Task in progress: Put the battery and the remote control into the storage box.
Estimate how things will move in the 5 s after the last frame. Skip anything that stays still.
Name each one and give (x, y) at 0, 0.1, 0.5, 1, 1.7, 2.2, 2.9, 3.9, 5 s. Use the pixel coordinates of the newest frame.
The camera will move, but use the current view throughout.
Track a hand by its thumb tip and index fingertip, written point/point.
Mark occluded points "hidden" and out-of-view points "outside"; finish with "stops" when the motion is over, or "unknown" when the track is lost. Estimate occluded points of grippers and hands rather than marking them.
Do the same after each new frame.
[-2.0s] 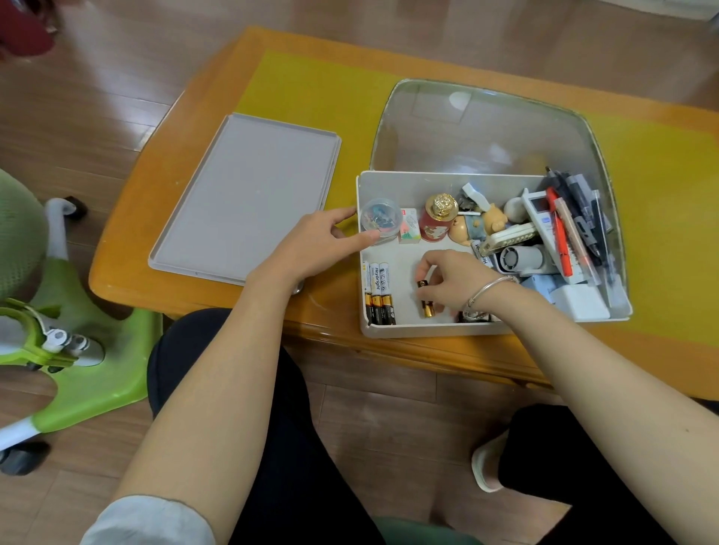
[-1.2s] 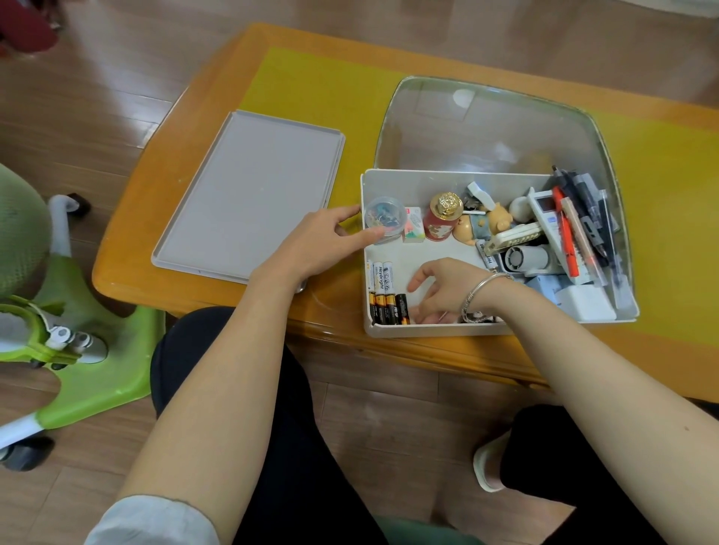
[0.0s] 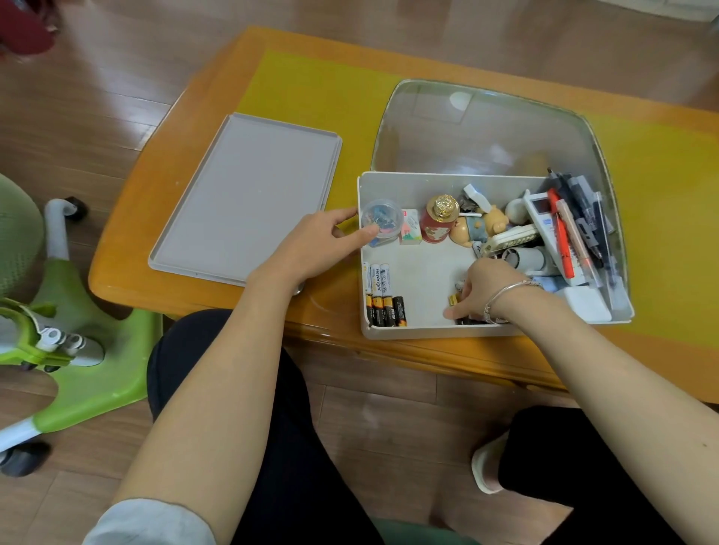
black and orange battery: (455, 306) (454, 306) (451, 277) (426, 288) (410, 309) stops
black and orange battery: hidden hidden hidden hidden hidden hidden hidden (467, 319) (424, 309)
right hand: (440, 313)/(468, 304) (443, 314)/(466, 307) (443, 268)/(460, 279) (419, 284)/(414, 276) (407, 310)/(401, 292) (410, 315)/(408, 298) (447, 299)/(448, 290) (476, 318)/(475, 320) (433, 312)/(423, 295)

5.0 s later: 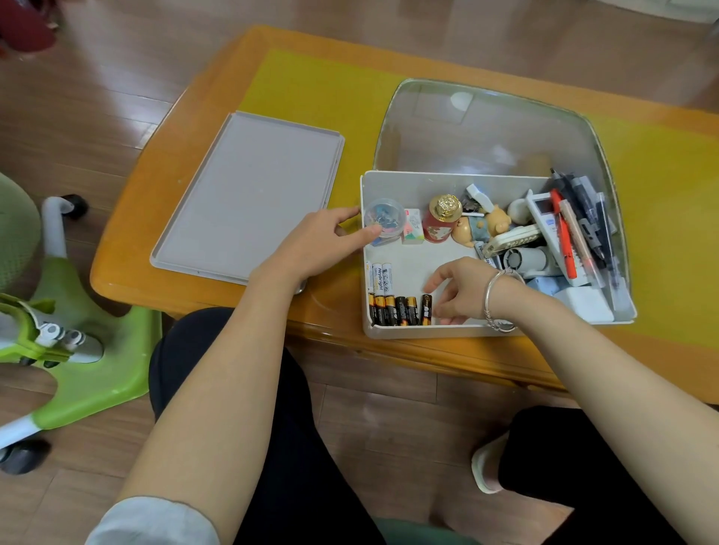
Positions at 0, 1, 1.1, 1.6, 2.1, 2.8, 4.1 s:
white battery: (457, 290) (457, 290) (457, 290) (452, 295) (408, 276) (398, 279) (398, 279)
white battery: (468, 295) (468, 295) (468, 295) hidden hidden hidden (431, 269)
left hand: (379, 223)/(362, 202) (363, 207)/(362, 192) (364, 208)/(362, 192) (367, 211)/(361, 191) stops
right hand: (435, 312)/(425, 295) (479, 275)/(469, 262) (475, 279)/(471, 268) (448, 284)/(460, 268) (402, 261)/(401, 258) (430, 269)/(423, 259) (427, 260)/(424, 254)

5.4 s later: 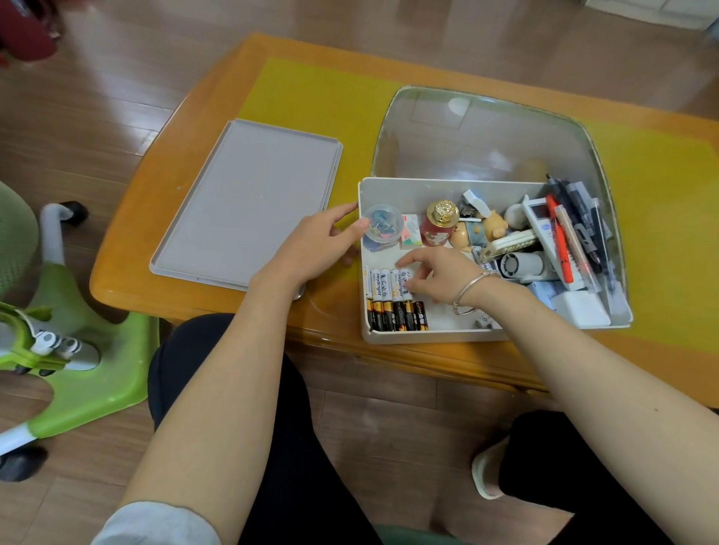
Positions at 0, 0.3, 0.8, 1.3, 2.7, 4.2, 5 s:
white battery: (484, 323) (484, 323) (487, 320) (465, 302) (415, 284) stops
white battery: hidden hidden hidden hidden (425, 262) (430, 268) (425, 285)
right hand: (403, 281)/(393, 261) (443, 282)/(428, 267) (484, 321)/(485, 312) (463, 319)/(479, 309) (417, 262)/(421, 251) (418, 268)/(424, 263) (423, 305)/(421, 272)

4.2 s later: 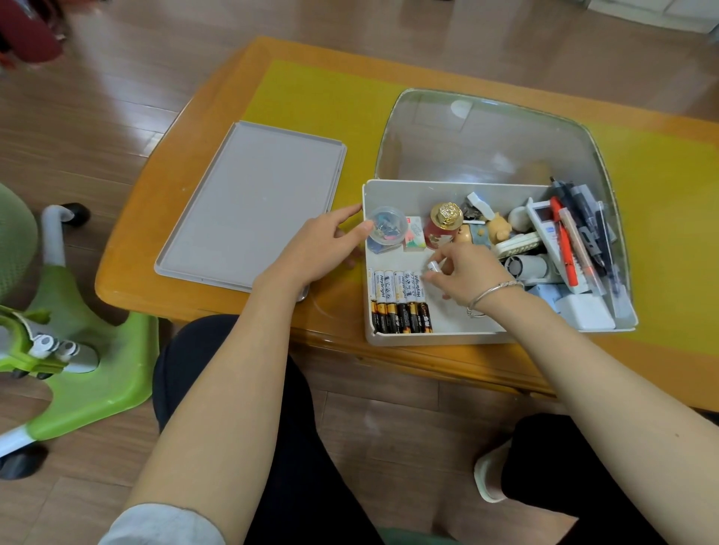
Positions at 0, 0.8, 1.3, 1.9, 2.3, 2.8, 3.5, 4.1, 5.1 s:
white battery: (434, 270) (429, 287) stops
white battery: hidden hidden hidden hidden (470, 270) (438, 287) stops
white battery: hidden hidden hidden hidden hidden hidden (471, 329) (436, 317) (434, 316)
right hand: (422, 270)/(428, 265) (426, 307)/(425, 274) (444, 299)/(443, 271) (479, 314)/(479, 286) (474, 305)/(461, 280) (536, 310)/(506, 304) (479, 329)/(483, 329) (437, 326)/(444, 326) (434, 332)/(440, 331)

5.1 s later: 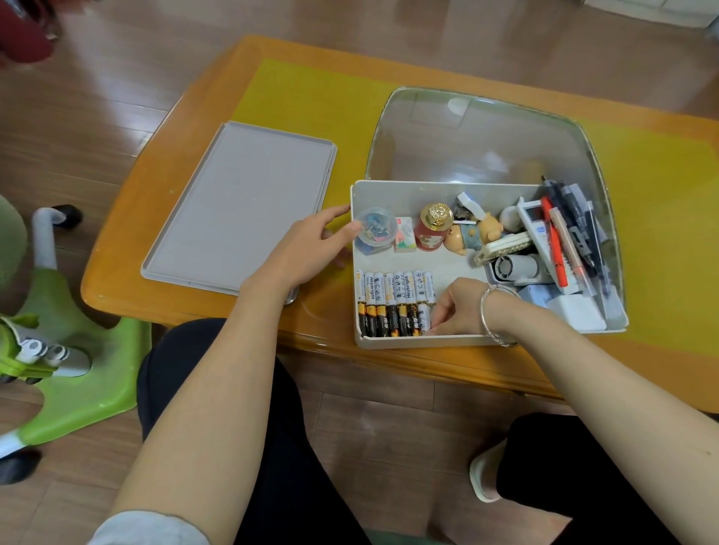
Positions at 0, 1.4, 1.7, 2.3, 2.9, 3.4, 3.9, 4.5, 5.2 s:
white battery: hidden (493, 289) (485, 310) (440, 318) stops
thin black and gold battery: hidden (463, 332) (463, 332) hidden hidden (462, 319) (519, 290) (442, 285) (437, 286)
left hand: (357, 220)/(352, 202) (352, 206)/(355, 228) (352, 207)/(355, 228) (353, 208)/(356, 228) (352, 207)/(356, 227) (351, 207)/(355, 225) (352, 206)/(357, 228) (352, 205)/(356, 229) (352, 205)/(344, 201)
right hand: (425, 335)/(431, 333) (512, 314)/(492, 294) (491, 325)/(494, 325) (432, 329)/(435, 308) (439, 328)/(453, 325) (461, 325)/(469, 320) (517, 297)/(516, 292) (437, 294)/(447, 280) (496, 284)/(466, 273)

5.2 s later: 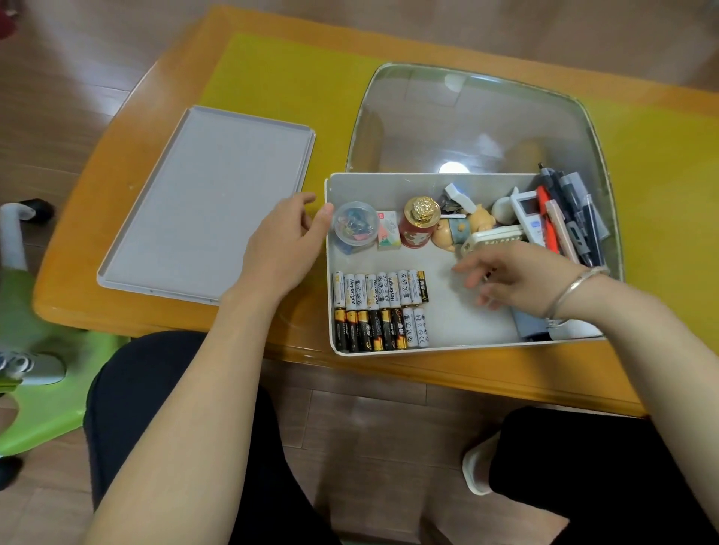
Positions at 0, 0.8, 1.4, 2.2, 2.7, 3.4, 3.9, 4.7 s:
thin black and gold battery: (539, 336) (538, 334) (537, 333) (469, 302) (445, 283) (431, 325) stops
left hand: (326, 202)/(319, 196) (507, 336)/(533, 345) (487, 316)/(539, 329) (466, 308)/(468, 308) (444, 275)/(437, 264) (332, 256)/(322, 216) (332, 257)/(322, 221) (332, 255)/(323, 223)
right hand: (486, 286)/(454, 274) (570, 288)/(564, 275) (563, 290)/(560, 279) (554, 274)/(548, 269) (429, 293)/(431, 272) (436, 329)/(426, 267) (432, 329)/(419, 277) (427, 314)/(397, 259)

